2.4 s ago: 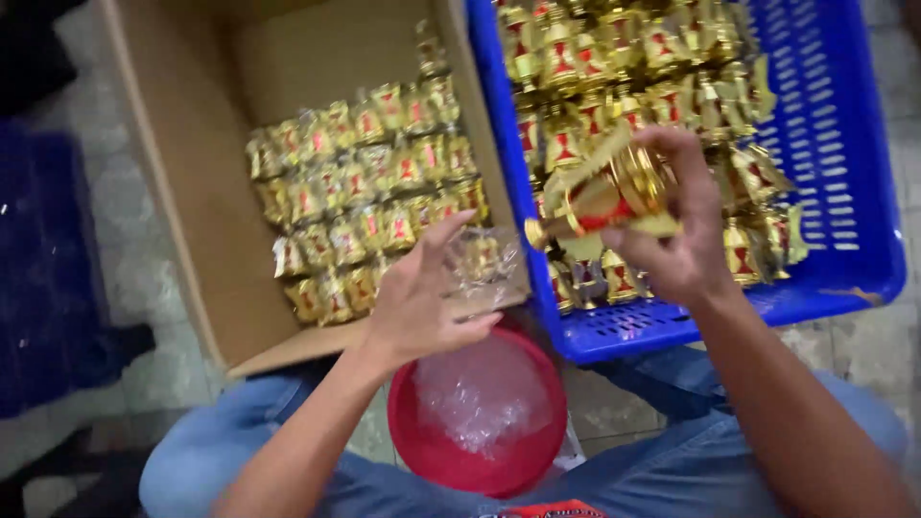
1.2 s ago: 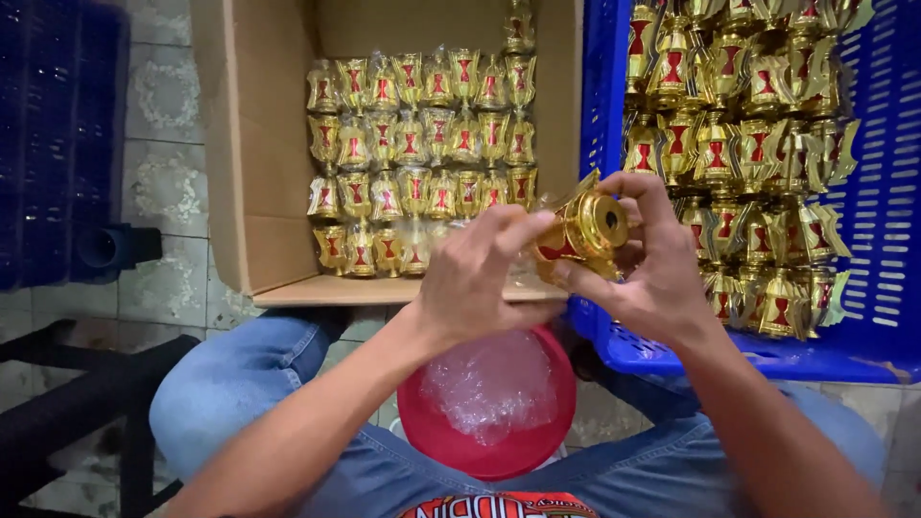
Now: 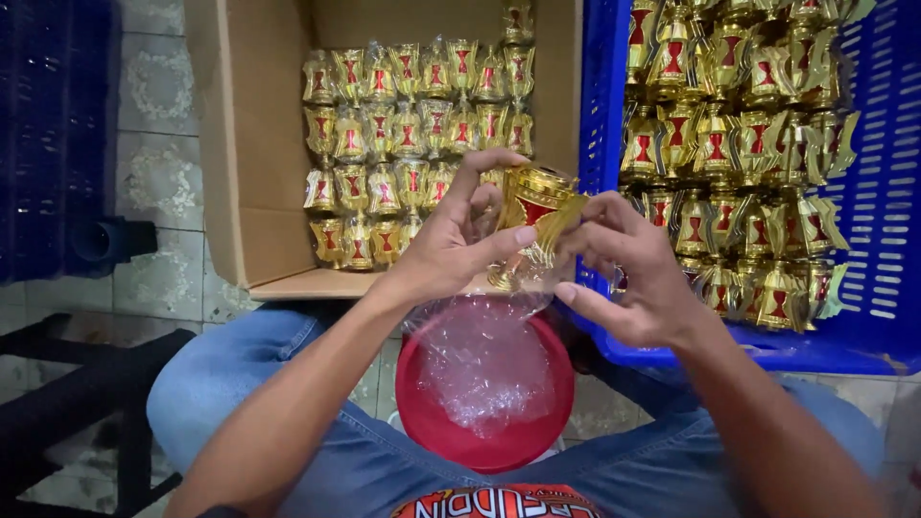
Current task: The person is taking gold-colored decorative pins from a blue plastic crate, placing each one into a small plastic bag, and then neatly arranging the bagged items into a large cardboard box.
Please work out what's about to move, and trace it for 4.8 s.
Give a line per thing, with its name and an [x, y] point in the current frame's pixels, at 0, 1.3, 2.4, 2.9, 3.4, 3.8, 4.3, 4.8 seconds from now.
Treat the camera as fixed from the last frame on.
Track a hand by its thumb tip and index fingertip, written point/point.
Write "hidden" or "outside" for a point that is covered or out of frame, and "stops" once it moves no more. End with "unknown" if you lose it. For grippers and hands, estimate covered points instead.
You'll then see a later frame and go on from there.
gold trophy-shaped ornament with red emblem: [535, 219] [538, 263] [557, 245] [533, 228] [542, 274] [518, 256] [542, 281] [545, 261]
small clear plastic bag: [511, 266] [546, 320] [565, 249] [550, 213] [557, 248] [544, 216] [552, 252] [542, 244]
left hand: [529, 236]/[521, 162] [537, 261]/[536, 208] [511, 246]/[519, 241] [457, 216]/[471, 146] [518, 302]/[535, 247] [502, 283]/[530, 221] [539, 309]/[564, 239] [493, 237]/[489, 176]
right hand: [556, 284]/[560, 265] [570, 252]/[566, 206] [629, 247]/[634, 237] [595, 244]/[588, 249] [600, 308]/[586, 260] [663, 263]/[668, 245] [535, 308]/[555, 266] [557, 290]/[543, 242]

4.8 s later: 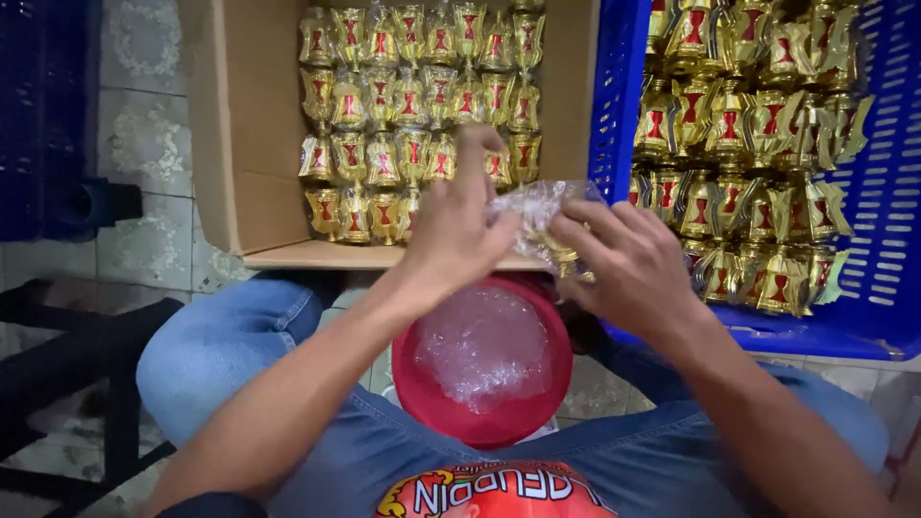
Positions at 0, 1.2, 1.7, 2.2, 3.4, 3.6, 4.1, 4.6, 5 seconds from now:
gold trophy-shaped ornament with red emblem: [550, 237] [528, 254] [532, 256] [547, 236] [580, 232] [577, 239] [555, 196] [561, 211] [557, 236]
small clear plastic bag: [547, 220] [526, 233] [536, 232] [553, 208] [616, 216] [618, 223] [595, 180] [586, 203] [569, 228]
left hand: [497, 211]/[496, 145] [512, 219]/[490, 209] [526, 213]/[511, 192] [527, 201]/[527, 186] [575, 251]/[576, 176] [562, 236]/[579, 181] [555, 210]/[553, 153] [586, 239]/[527, 139] [565, 250]/[528, 173]
right hand: [559, 268]/[548, 218] [542, 270]/[539, 240] [547, 282]/[542, 245] [546, 243]/[560, 232] [622, 259]/[580, 191] [606, 302]/[586, 200] [598, 240]/[626, 174] [562, 242]/[580, 199] [615, 220]/[629, 216]

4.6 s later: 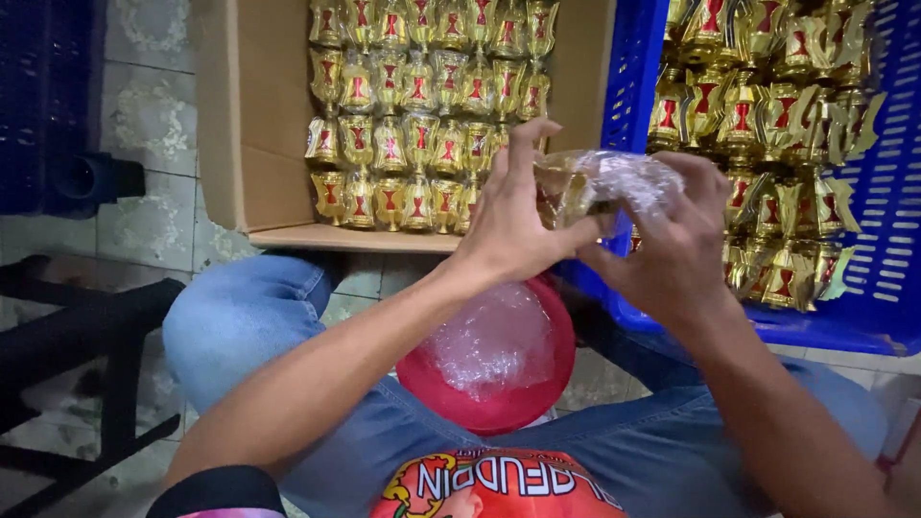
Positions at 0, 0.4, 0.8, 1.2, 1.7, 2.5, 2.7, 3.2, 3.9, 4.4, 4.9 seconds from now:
gold trophy-shaped ornament with red emblem: [578, 194] [573, 219] [567, 220] [567, 219] [562, 222] [561, 212] [560, 204] [553, 199] [560, 205] [549, 204] [549, 204]
small clear plastic bag: [604, 187] [586, 210] [580, 217] [577, 216] [574, 222] [571, 209] [570, 201] [562, 200] [567, 204] [557, 204] [557, 201]
left hand: [603, 222]/[550, 120] [580, 234]/[547, 155] [573, 243]/[543, 161] [573, 245]/[555, 168] [572, 260]/[562, 158] [583, 237]/[572, 157] [583, 240]/[561, 139] [586, 228]/[559, 127] [570, 246]/[566, 141] [556, 249]/[550, 133] [553, 239]/[556, 141]
right hand: [576, 226]/[598, 182] [633, 204]/[648, 198] [613, 215]/[649, 178] [616, 190]/[603, 186] [622, 235]/[596, 196] [610, 210]/[589, 181] [618, 191]/[626, 206] [604, 225]/[576, 182] [606, 202]/[580, 166] [590, 209]/[569, 167] [595, 176]/[595, 188]

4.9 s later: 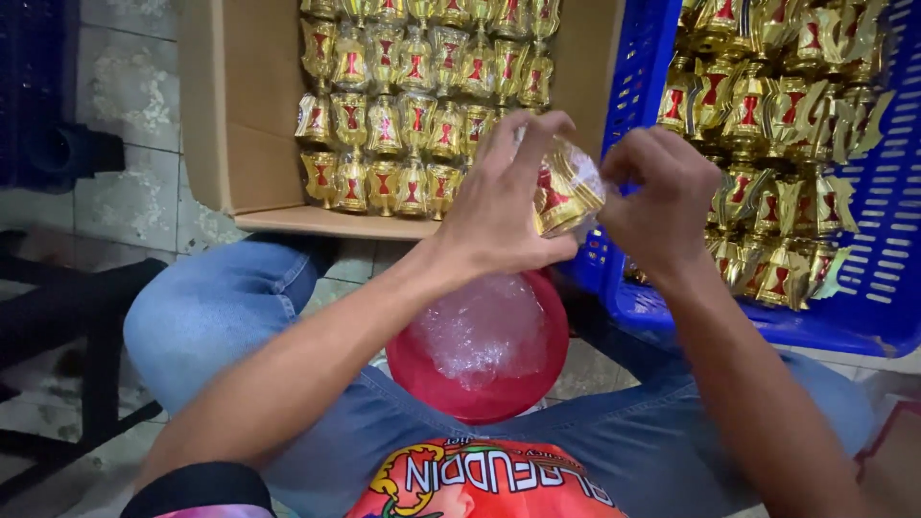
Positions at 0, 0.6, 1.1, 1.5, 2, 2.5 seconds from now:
gold trophy-shaped ornament with red emblem: [560, 191] [557, 178] [563, 190] [558, 176] [551, 171] [578, 168]
small clear plastic bag: [567, 189] [565, 177] [568, 187] [563, 175] [559, 170] [578, 165]
left hand: [561, 228]/[570, 125] [569, 226]/[557, 109] [573, 234]/[574, 119] [589, 214]/[563, 99] [576, 211]/[550, 104] [603, 204]/[533, 107]
right hand: [606, 164]/[606, 176] [613, 183]/[600, 153] [615, 168]/[607, 173] [607, 161]/[590, 151] [601, 217]/[574, 130] [612, 204]/[618, 99]

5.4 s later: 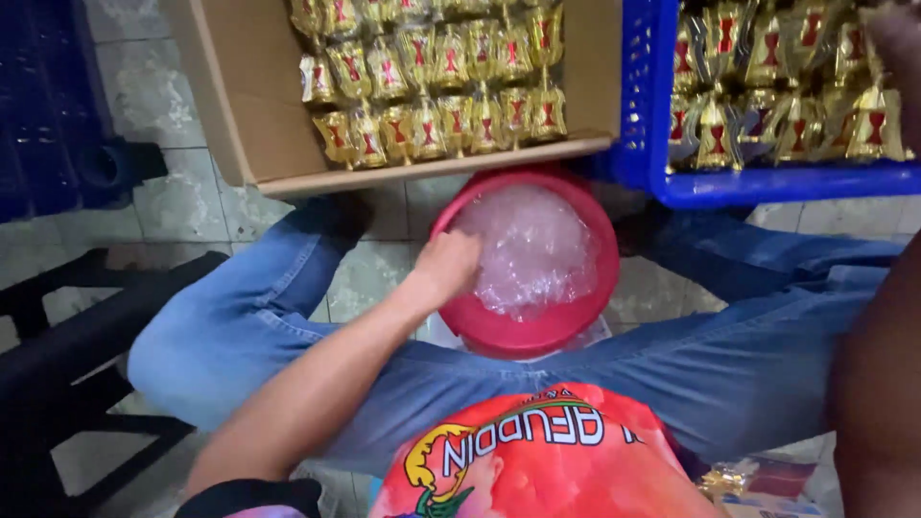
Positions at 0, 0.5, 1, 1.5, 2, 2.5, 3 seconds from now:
small clear plastic bag: hidden hidden hidden [499, 249] [582, 42] [570, 42] [576, 57]
left hand: [472, 264]/[469, 255] [490, 265]/[473, 260] [472, 261]/[468, 259] [468, 210]/[472, 210] [519, 77]/[507, 83] [534, 60]/[515, 95] [524, 98]/[512, 93]

